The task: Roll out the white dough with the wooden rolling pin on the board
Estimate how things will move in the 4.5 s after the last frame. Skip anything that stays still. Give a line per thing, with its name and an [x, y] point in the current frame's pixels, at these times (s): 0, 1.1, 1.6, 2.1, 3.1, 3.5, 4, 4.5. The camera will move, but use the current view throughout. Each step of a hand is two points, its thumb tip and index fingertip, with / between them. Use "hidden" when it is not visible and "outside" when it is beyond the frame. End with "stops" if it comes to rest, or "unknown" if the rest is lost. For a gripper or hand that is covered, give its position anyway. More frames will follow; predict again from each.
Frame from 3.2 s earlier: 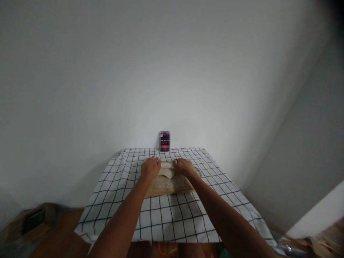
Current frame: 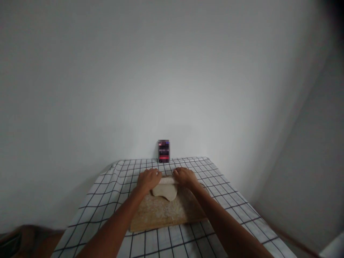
left hand: [158, 174]/[158, 175] [161, 171]/[157, 177] [160, 171]/[158, 175] [158, 177]/[157, 179] [159, 171]/[158, 174] [159, 166]/[157, 169] unknown

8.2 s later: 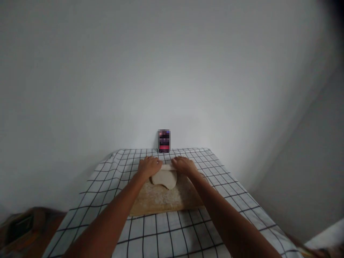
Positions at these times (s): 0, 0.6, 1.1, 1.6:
wooden rolling pin: [167, 167] [167, 177] [168, 169] [168, 169]
left hand: [159, 163]/[157, 164] [162, 179]/[162, 170] [164, 163]/[161, 161] [162, 162]/[160, 163]
right hand: [174, 162]/[175, 164] [175, 175]/[176, 175] [173, 162]/[173, 163] [175, 163]/[175, 163]

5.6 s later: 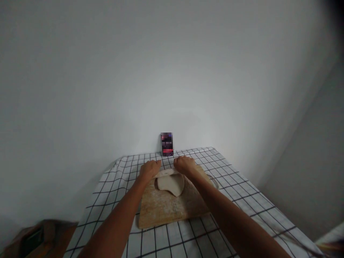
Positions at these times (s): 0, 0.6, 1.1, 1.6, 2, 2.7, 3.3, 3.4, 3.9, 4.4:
wooden rolling pin: [168, 172] [170, 176] [170, 185] [176, 187] [179, 188] [174, 177] [177, 180] [177, 181] [177, 189] [173, 184]
left hand: [158, 167]/[159, 166] [160, 175]/[161, 176] [160, 178]/[158, 183] [164, 178]/[167, 175] [166, 179]/[169, 173] [165, 166]/[163, 170] [167, 170]/[165, 168] [168, 174]/[166, 170] [174, 194]/[171, 184] [173, 190]/[171, 182]
right hand: [177, 159]/[179, 162] [178, 170]/[179, 171] [182, 182]/[186, 178] [188, 184]/[192, 195] [191, 179]/[189, 175] [179, 163]/[181, 167] [186, 171]/[183, 172] [187, 174]/[185, 175] [186, 178]/[184, 179] [176, 167]/[175, 170]

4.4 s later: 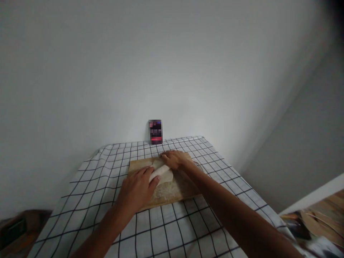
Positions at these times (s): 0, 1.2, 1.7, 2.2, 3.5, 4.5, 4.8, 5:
wooden rolling pin: [159, 172] [153, 168] [159, 172] [157, 177] [159, 168] [164, 170] [156, 164] [154, 163]
left hand: [157, 177]/[155, 170] [145, 165]/[147, 166] [151, 171]/[149, 168] [154, 179]/[151, 170] [152, 168]/[150, 165] [156, 169]/[154, 164] [146, 158]/[146, 160] [144, 157]/[144, 159]
right hand: [162, 155]/[161, 158] [154, 153]/[156, 154] [166, 164]/[166, 166] [168, 171]/[167, 168] [166, 157]/[165, 159] [169, 158]/[168, 159] [162, 147]/[164, 151] [160, 148]/[162, 151]

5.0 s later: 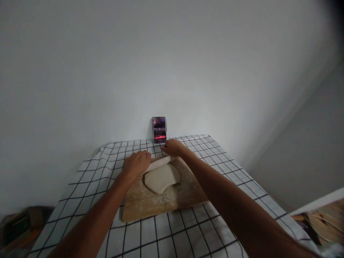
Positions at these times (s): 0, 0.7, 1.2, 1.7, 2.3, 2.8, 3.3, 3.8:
wooden rolling pin: [158, 163] [167, 169] [173, 186] [186, 164] [189, 160] [194, 156] [183, 165] [183, 166]
white dough: [161, 178] [161, 178] [161, 178] [161, 178] [170, 172] [169, 173] [167, 175] [168, 176]
left hand: [148, 156]/[147, 159] [157, 170]/[157, 162] [164, 208]/[169, 183] unknown
right hand: [164, 147]/[166, 150] [173, 158]/[173, 160] [176, 193]/[182, 179] [195, 176]/[199, 180] [200, 175]/[202, 180] [207, 177]/[206, 188] [196, 182]/[202, 195] [196, 183]/[202, 195]

